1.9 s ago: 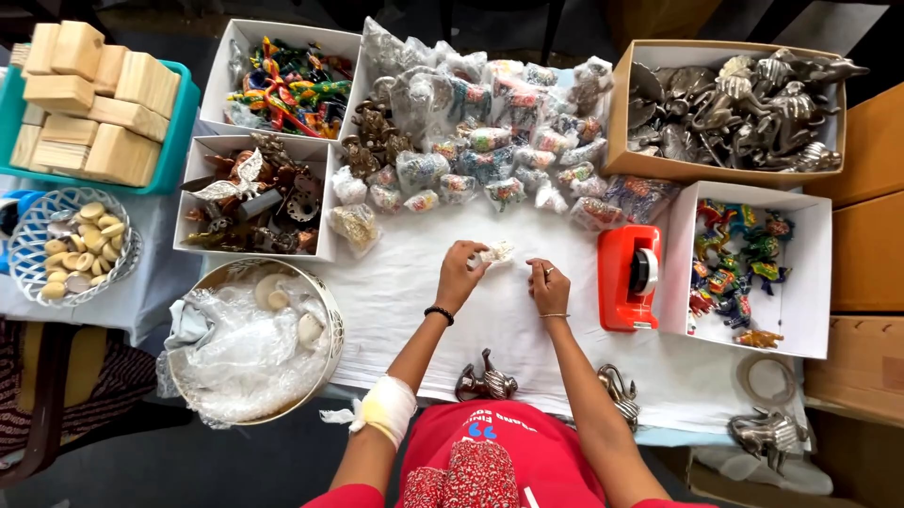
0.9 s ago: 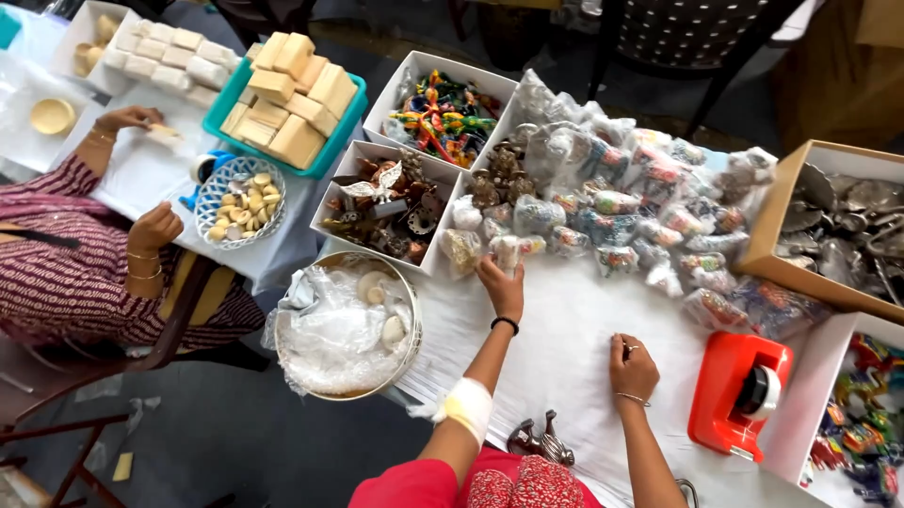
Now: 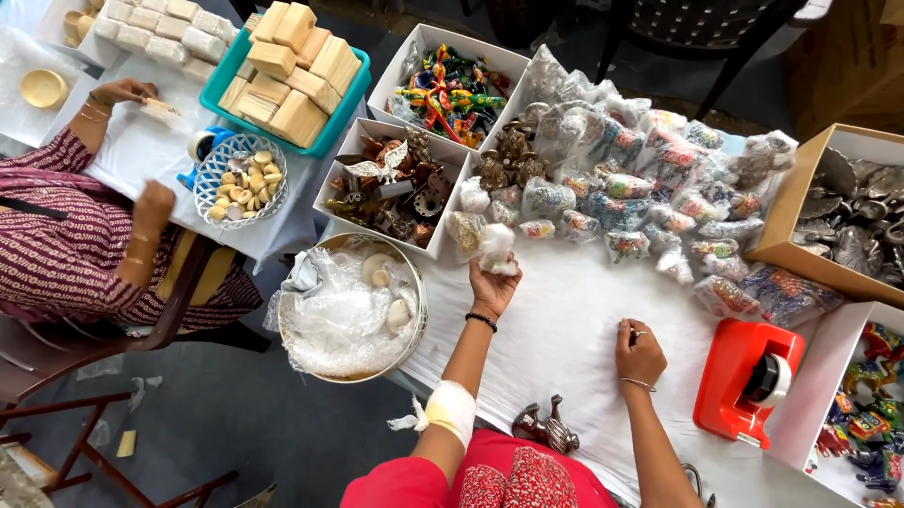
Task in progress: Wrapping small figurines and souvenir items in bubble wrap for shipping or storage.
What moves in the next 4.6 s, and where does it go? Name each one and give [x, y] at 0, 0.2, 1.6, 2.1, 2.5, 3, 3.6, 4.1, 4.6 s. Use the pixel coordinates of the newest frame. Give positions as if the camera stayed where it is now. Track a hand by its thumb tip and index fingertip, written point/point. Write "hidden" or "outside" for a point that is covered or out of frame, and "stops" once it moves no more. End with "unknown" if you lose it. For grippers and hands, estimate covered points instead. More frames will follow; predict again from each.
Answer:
small bubble-wrapped pale figurine: [496, 248] [502, 250] [611, 309] [585, 300] [556, 255] [520, 212] stops
left hand: [479, 251]/[503, 247] [486, 252]/[507, 248] [604, 329]/[595, 299] [590, 320]/[573, 278] [565, 268]/[539, 249] [533, 229]/[504, 216] [529, 232]/[506, 210] [449, 210]/[431, 191] [418, 198]/[414, 194]
right hand: [626, 320]/[627, 323] [626, 319]/[628, 322] [628, 299]/[612, 293] [635, 290]/[593, 283] [562, 307]/[580, 289] [543, 315]/[550, 296] [545, 315]/[556, 289] stops

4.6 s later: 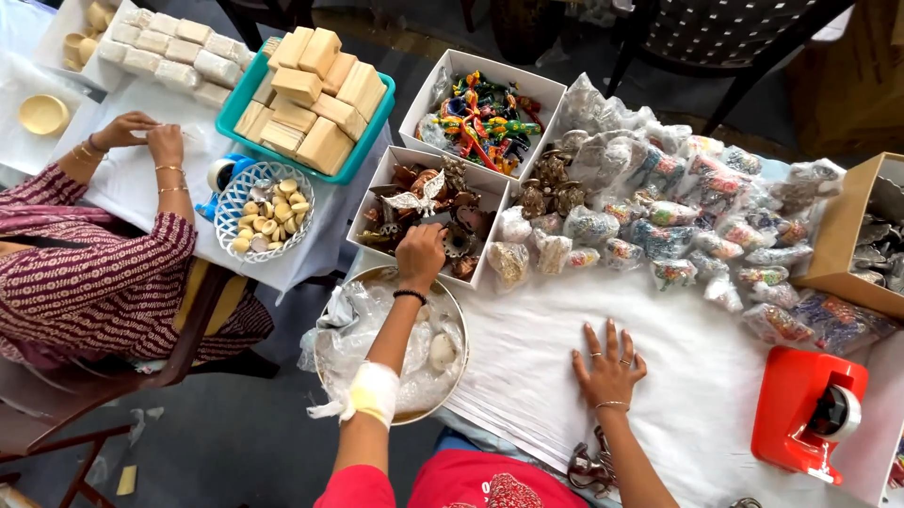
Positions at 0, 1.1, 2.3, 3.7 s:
left hand: [444, 232]/[439, 228] [471, 209]/[473, 211] [481, 190]/[485, 187] [601, 243]/[615, 238]
right hand: [575, 352]/[587, 324] [575, 353]/[589, 326] [583, 350]/[596, 324] [617, 363]/[628, 344]

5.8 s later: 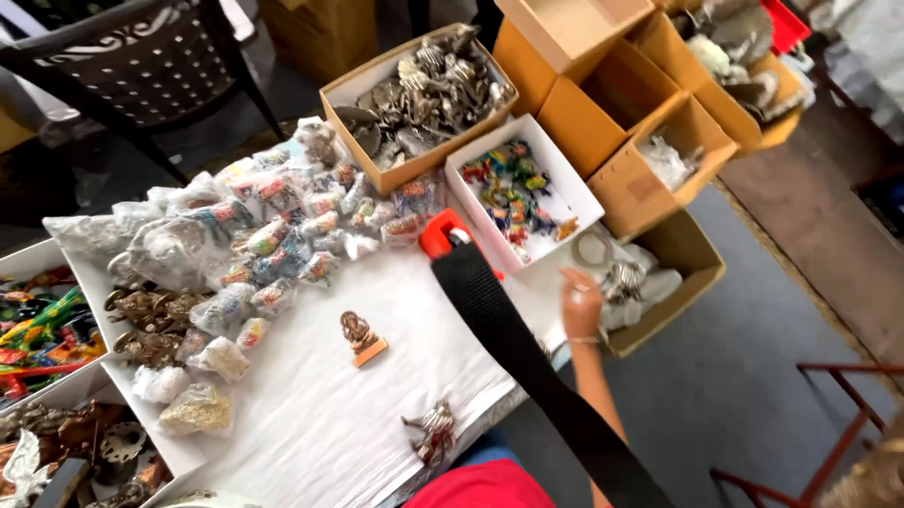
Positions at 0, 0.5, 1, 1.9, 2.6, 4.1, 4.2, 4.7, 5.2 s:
clear bubble wrap sheet: hidden hidden hidden outside [27, 452] hidden hidden hidden hidden
right hand: [568, 279]/[562, 270] [581, 183]/[575, 180] [265, 404]/[246, 393] outside [143, 433]/[131, 425] outside outside outside outside

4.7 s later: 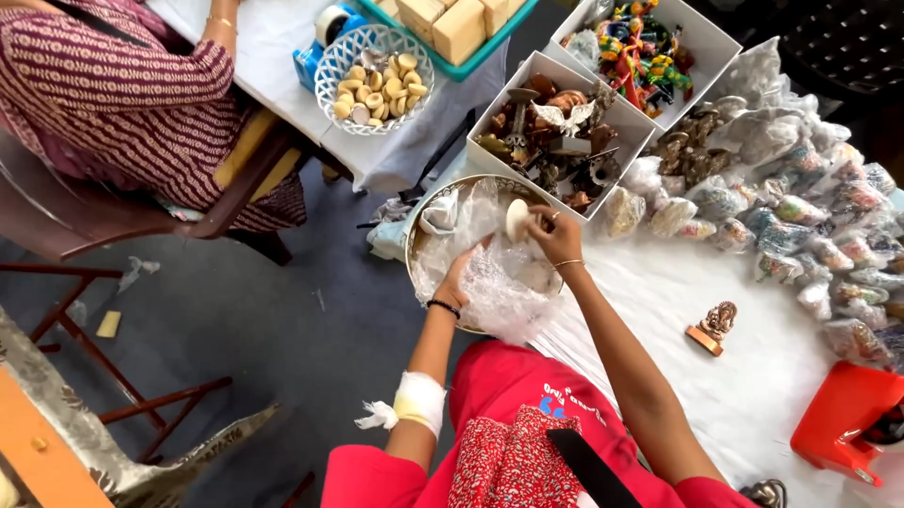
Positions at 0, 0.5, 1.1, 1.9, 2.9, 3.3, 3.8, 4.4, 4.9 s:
copper Ganesha figurine on a base: [713, 327] [713, 327] [713, 327] [713, 327] [713, 327] [707, 342] [776, 379] [757, 364] [733, 351]
clear bubble wrap sheet: hidden hidden [501, 238] [649, 207] [696, 291] [677, 298] [706, 304] [697, 324] [695, 317]
cream round knobbed ornament: [520, 219] [513, 229] [505, 243] stops
left hand: [480, 247]/[496, 236] [442, 210]/[449, 236] [403, 179]/[443, 158] [687, 268]/[698, 255] [692, 339]/[690, 333] [677, 342]/[658, 344] [686, 344]/[686, 342] [691, 368]/[687, 314] [676, 341]/[687, 311]
right hand: [528, 221]/[531, 209] [504, 238]/[497, 227] [560, 223]/[557, 210] [745, 305]/[757, 298] unknown

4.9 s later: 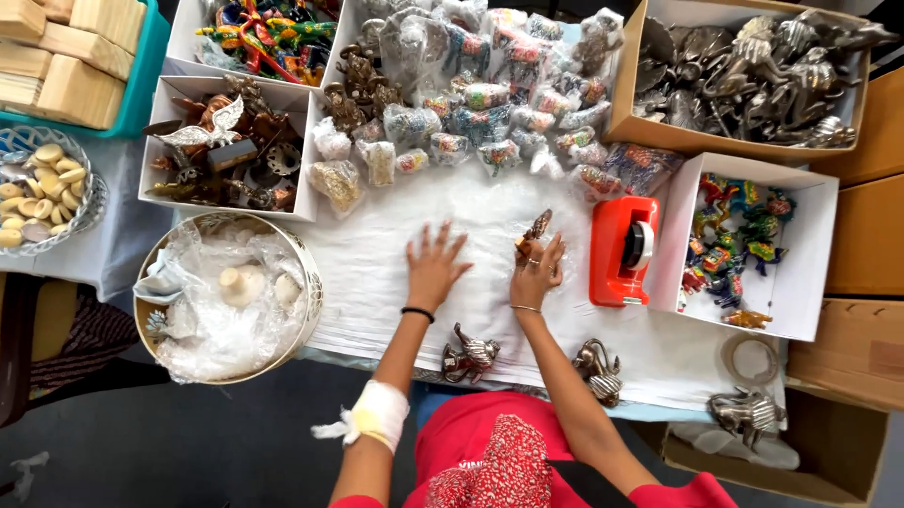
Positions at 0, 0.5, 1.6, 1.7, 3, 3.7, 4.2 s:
copper Ganesha figurine on a base: [534, 236] [527, 234] [514, 240] [513, 241] [509, 250] [495, 250] [495, 250]
clear bubble wrap sheet: [473, 233] [505, 237] [501, 248] [501, 248] [502, 259] [507, 250] [501, 260]
left hand: [471, 264]/[463, 233] [505, 232]/[503, 226] [501, 284]/[485, 212] [501, 284]/[485, 211] [447, 296]/[460, 288] [505, 321]/[505, 308] [478, 338]/[472, 331]
right hand: [518, 250]/[529, 238] [517, 258]/[525, 244] [525, 257]/[522, 250] [524, 257]/[521, 250] [509, 281]/[524, 250] [555, 294]/[523, 271] [530, 307]/[535, 279]

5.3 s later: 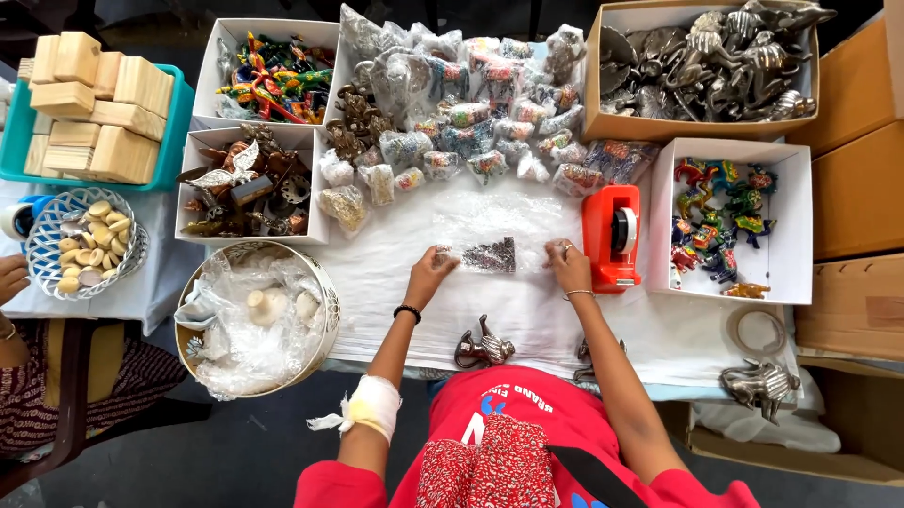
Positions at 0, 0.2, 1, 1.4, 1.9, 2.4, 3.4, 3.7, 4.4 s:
clear bubble wrap sheet: [492, 241] [493, 243] [483, 239] [494, 234] [492, 225] [486, 214] [487, 241] [487, 241] [497, 247]
left hand: [455, 258]/[448, 257] [444, 252]/[445, 254] [490, 277]/[486, 245] [476, 256]/[468, 232] [467, 228]/[466, 209] [459, 221]/[460, 167] [459, 239]/[465, 236] [456, 257]/[468, 246] [482, 273]/[473, 262]
right hand: [545, 244]/[548, 245] [548, 246]/[551, 248] [482, 267]/[482, 238] [531, 248]/[538, 226] [519, 228]/[524, 218] [520, 223]/[486, 167] [522, 232]/[508, 232] [525, 239]/[508, 235] [523, 268]/[505, 261]

